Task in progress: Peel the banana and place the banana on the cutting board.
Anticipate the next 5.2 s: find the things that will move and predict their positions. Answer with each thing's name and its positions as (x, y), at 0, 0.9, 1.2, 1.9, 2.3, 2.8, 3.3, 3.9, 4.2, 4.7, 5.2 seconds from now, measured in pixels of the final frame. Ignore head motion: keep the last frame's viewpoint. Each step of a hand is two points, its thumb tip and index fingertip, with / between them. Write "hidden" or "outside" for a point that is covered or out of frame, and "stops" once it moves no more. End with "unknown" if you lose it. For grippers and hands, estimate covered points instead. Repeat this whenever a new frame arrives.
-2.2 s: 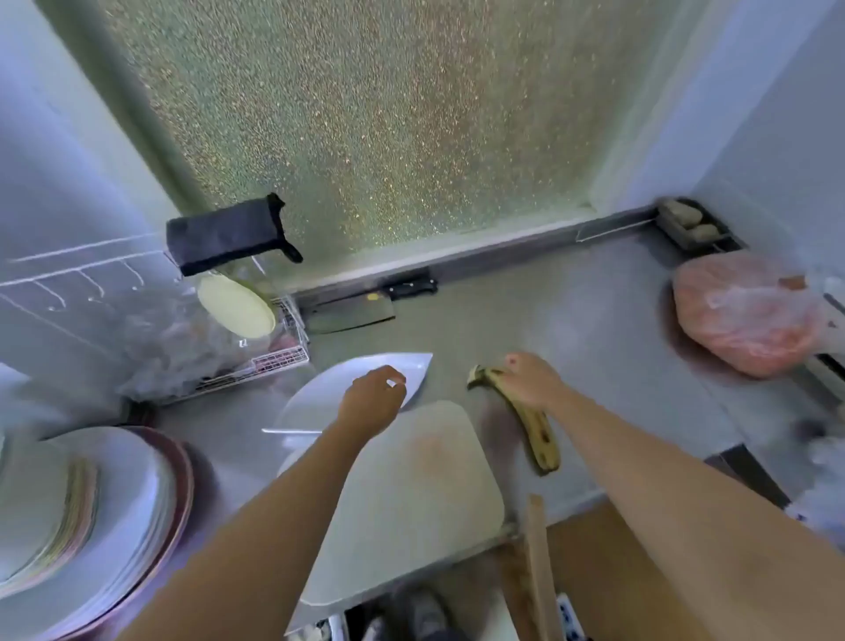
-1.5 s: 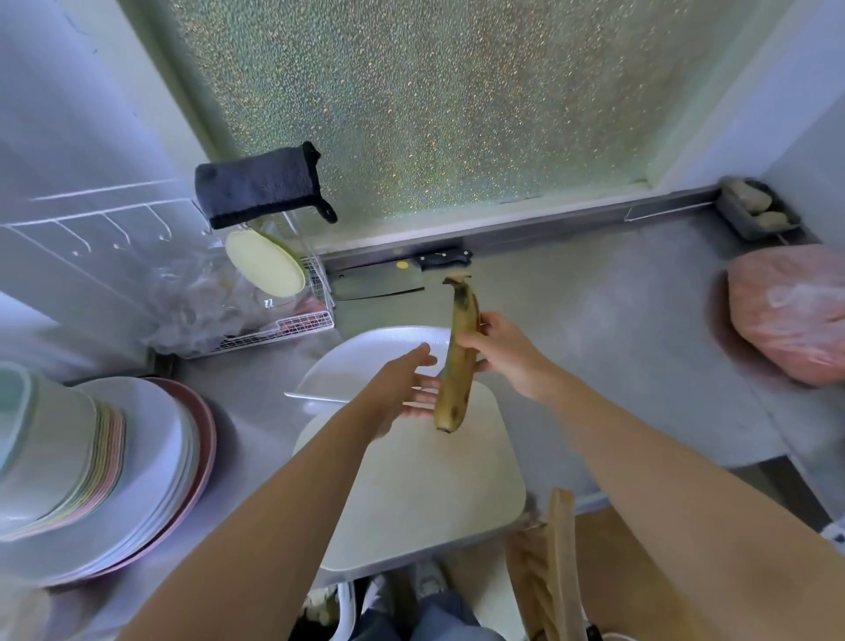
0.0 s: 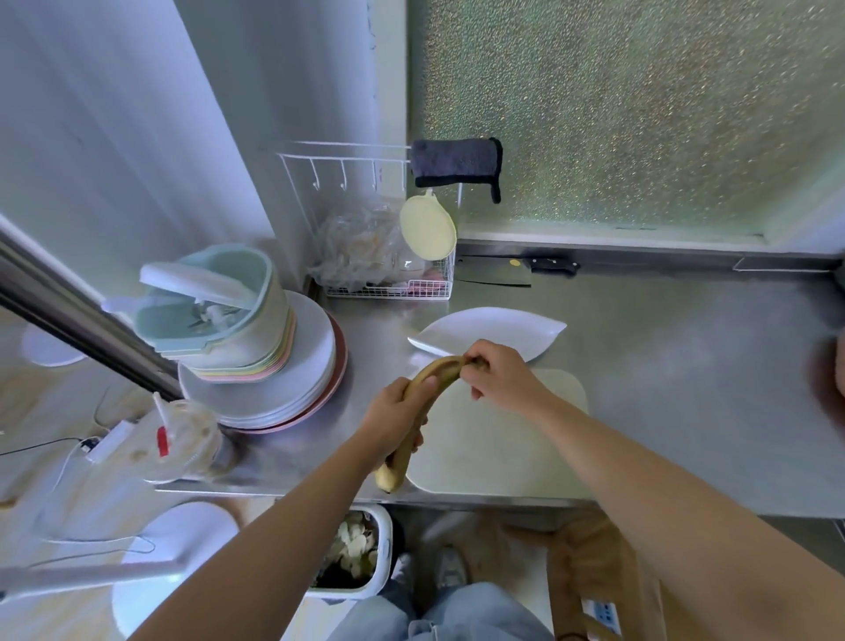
banana: (412, 412) (411, 409) (411, 414) (401, 405) (400, 423) (396, 407) (404, 410) (395, 411) (370, 424) (333, 455) (329, 509)
left hand: (436, 379)/(427, 400) (425, 384)/(415, 395) (422, 385)/(414, 397) (417, 393)/(399, 397) (408, 397)/(403, 400) (370, 377)/(380, 405) (435, 406)/(415, 405) (410, 408)/(387, 412) (385, 425)/(366, 418) (350, 449)/(323, 447) (343, 463)/(317, 455)
right hand: (469, 369)/(463, 369) (437, 358)/(429, 358) (436, 360)/(427, 363) (432, 365)/(425, 366) (423, 368)/(415, 370) (426, 406)/(429, 413) (435, 376)/(438, 376) (416, 389)/(414, 396) (388, 400)/(383, 406) (346, 424)/(341, 431) (334, 429)/(328, 429)

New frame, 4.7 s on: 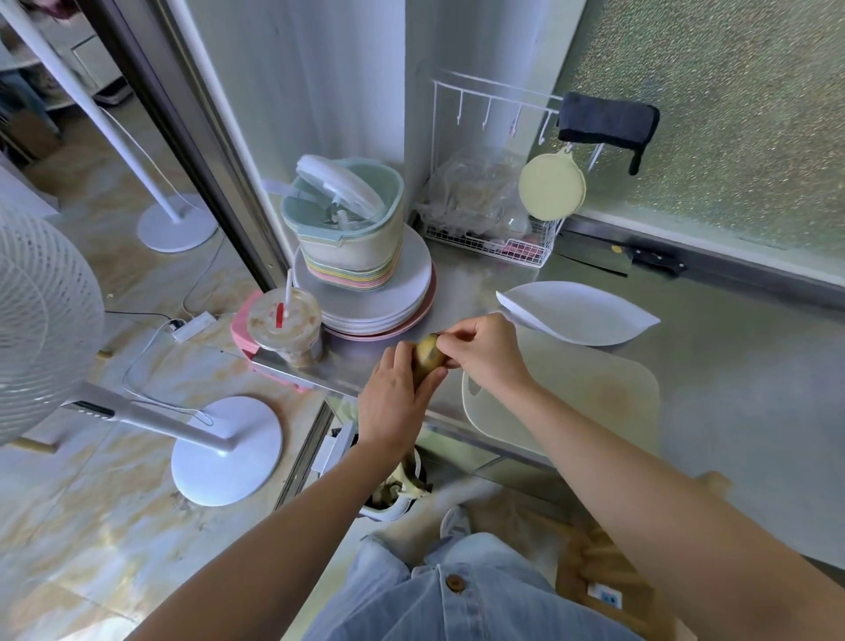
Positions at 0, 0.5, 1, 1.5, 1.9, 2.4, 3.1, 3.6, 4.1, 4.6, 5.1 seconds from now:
banana: (424, 366) (410, 410) (426, 370) (464, 355) (489, 359) (495, 346) (525, 353) (551, 356) (521, 314) (538, 338) (545, 329)
left hand: (440, 365)/(414, 359) (432, 375)/(408, 363) (407, 337)/(407, 337) (463, 310)/(475, 322) (511, 324)/(509, 335) (486, 305)/(504, 315) (527, 316)/(530, 333) (571, 320)/(565, 334) (524, 279)/(530, 294) (559, 308)/(557, 315) (572, 334)/(558, 323)
right hand: (442, 342)/(436, 347) (432, 343)/(425, 342) (490, 345)/(484, 348) (517, 298)/(504, 295) (525, 310)/(518, 318) (557, 321)/(543, 322) (560, 301)/(555, 316) (595, 314)/(585, 323) (623, 355)/(619, 360) (588, 290)/(570, 303) (588, 312)/(583, 321)

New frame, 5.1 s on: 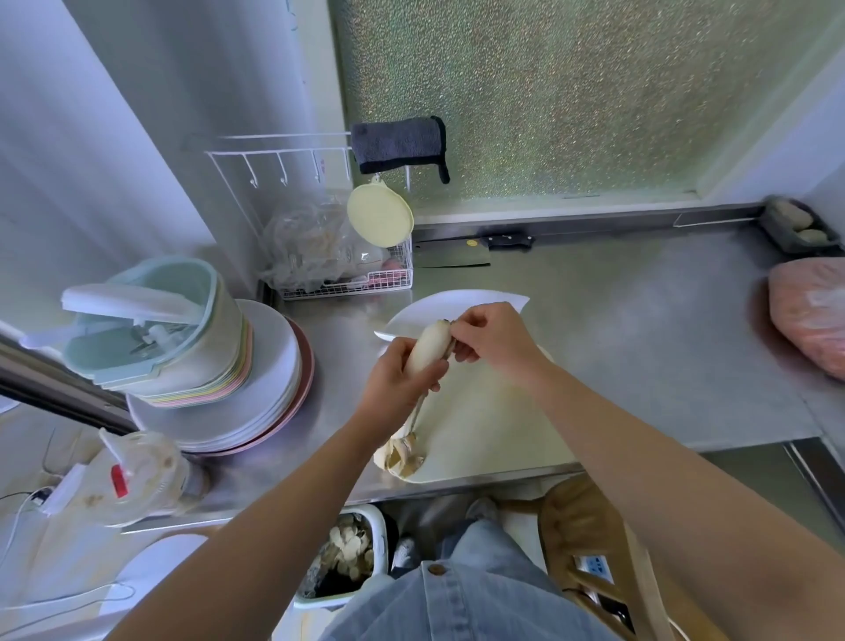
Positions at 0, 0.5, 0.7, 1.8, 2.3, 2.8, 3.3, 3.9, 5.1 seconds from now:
banana: (422, 365) (381, 347) (393, 344) (426, 317) (435, 307) (437, 318) (475, 318) (499, 328) (510, 332)
banana peel: hidden hidden hidden (511, 332) (509, 325) (516, 342) (590, 283) (598, 338) (649, 318)
left hand: (447, 362)/(432, 353) (363, 313)/(370, 312) (378, 311)/(387, 315) (397, 283)/(403, 285) (414, 271)/(416, 281) (402, 284)/(415, 297) (457, 280)/(466, 296) (488, 288)/(506, 304) (512, 306)/(517, 318)
right hand: (456, 331)/(454, 342) (505, 339)/(494, 339) (429, 342)/(418, 323) (515, 304)/(510, 313) (480, 337)/(503, 342) (501, 315)/(495, 317) (601, 274)/(604, 266) (595, 324)/(606, 320) (544, 323)/(541, 328)

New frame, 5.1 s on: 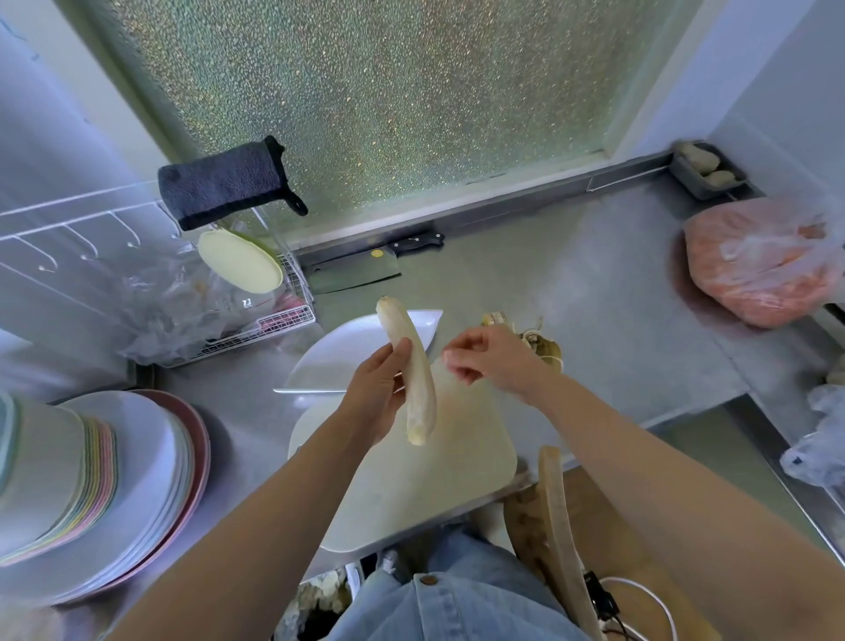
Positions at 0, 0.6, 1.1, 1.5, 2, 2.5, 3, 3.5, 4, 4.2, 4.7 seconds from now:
banana: (415, 370) (417, 406) (414, 409) (416, 408) (420, 389) (434, 372) (431, 368) (382, 433) (372, 452) (361, 460) (359, 468)
left hand: (409, 343)/(422, 350) (440, 382)/(437, 373) (441, 389)/(434, 374) (441, 390)/(429, 374) (437, 370)/(431, 353) (449, 347)/(445, 333) (440, 342)/(439, 335) (409, 423)/(401, 406) (383, 457)/(370, 417) (369, 468)/(355, 428) (350, 353)/(350, 342)
right hand: (446, 356)/(446, 361) (462, 332)/(464, 328) (457, 339)/(452, 342) (464, 345)/(461, 346) (493, 322)/(489, 329) (530, 339)/(519, 338) (522, 343)/(517, 338) (470, 359)/(454, 367) (443, 433)/(433, 412) (442, 431)/(432, 413) (437, 320)/(428, 325)

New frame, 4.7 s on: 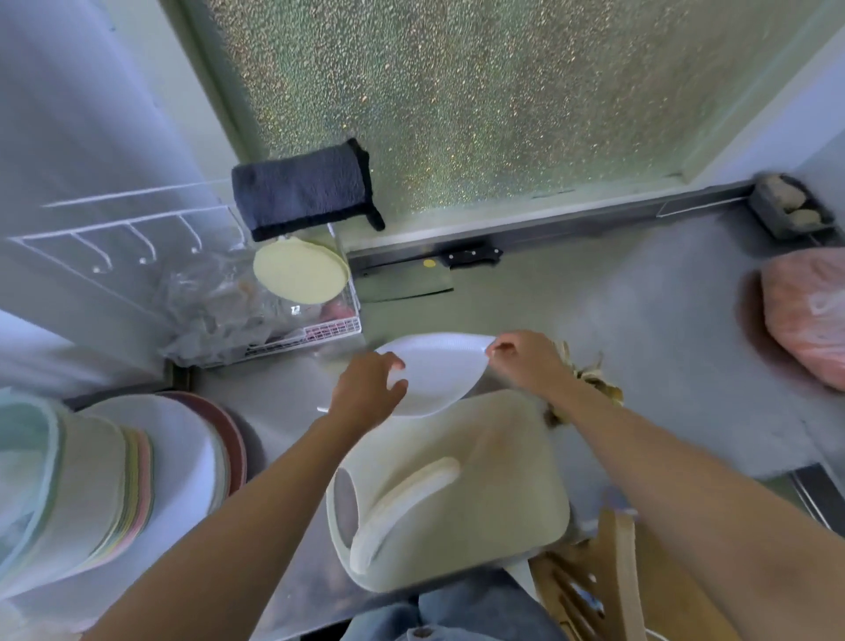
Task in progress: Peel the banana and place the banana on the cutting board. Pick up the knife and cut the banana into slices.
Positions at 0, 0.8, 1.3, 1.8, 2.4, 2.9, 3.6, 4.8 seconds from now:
banana: (392, 506) (392, 506) (392, 506) (392, 506) (408, 480) (400, 494) (425, 490) (424, 494)
cleaver knife with black handle: (426, 271) (427, 286) (446, 279) (473, 375) (498, 472) (463, 484) (484, 485) (476, 484)
left hand: (402, 378)/(401, 363) (402, 316)/(396, 317) (400, 327)/(403, 322) (417, 447)/(423, 435) (404, 500)/(401, 463) (400, 518)/(395, 483) (427, 503)/(420, 469) (425, 505)/(430, 469)
right hand: (498, 351)/(486, 354) (464, 287)/(469, 266) (491, 295)/(500, 293) (498, 413)/(512, 425) (526, 503)/(540, 510) (476, 510)/(490, 514) (497, 502)/(510, 521) (490, 506)/(500, 522)

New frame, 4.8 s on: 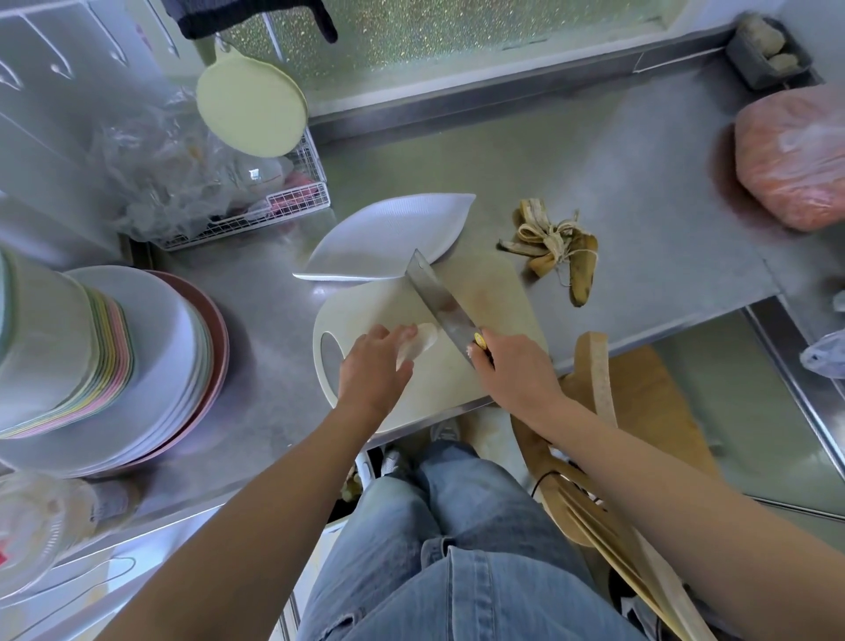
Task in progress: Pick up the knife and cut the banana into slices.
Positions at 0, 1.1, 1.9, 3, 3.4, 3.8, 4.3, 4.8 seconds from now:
cleaver knife with black handle: (458, 321) (454, 330) (455, 329) (451, 337) (452, 322) (449, 330) (449, 321) (449, 336)
right hand: (473, 341)/(483, 355) (471, 349)/(478, 359) (470, 348)/(481, 361) (465, 355)/(476, 371) (468, 342)/(482, 356) (465, 348)/(477, 363) (465, 341)/(479, 355) (465, 354)/(479, 368)

